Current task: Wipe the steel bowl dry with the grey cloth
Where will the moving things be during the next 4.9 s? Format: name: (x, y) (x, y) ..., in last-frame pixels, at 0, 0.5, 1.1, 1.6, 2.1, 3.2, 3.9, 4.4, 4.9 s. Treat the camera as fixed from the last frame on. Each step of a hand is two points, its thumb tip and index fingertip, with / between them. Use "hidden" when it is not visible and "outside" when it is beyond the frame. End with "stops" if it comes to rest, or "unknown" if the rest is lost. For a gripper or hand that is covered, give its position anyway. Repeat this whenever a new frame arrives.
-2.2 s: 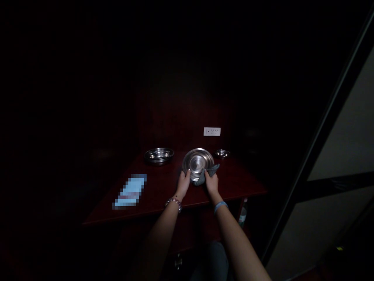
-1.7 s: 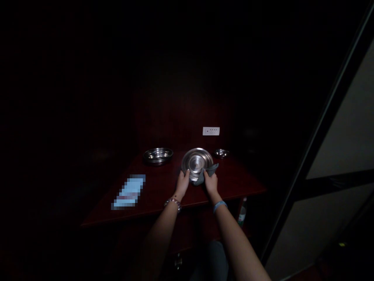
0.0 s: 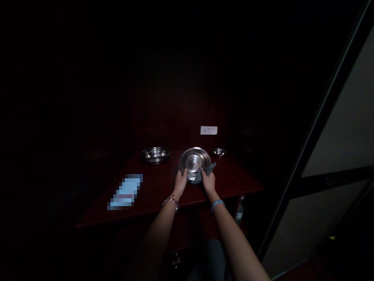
left hand: (187, 169)/(187, 165) (188, 169)/(187, 165) (188, 169)/(187, 165) (193, 170)/(188, 165) stops
right hand: (202, 169)/(201, 169) (202, 170)/(201, 169) (202, 170)/(201, 169) (202, 169)/(201, 169) (197, 170)/(200, 166) (194, 172)/(197, 167) stops

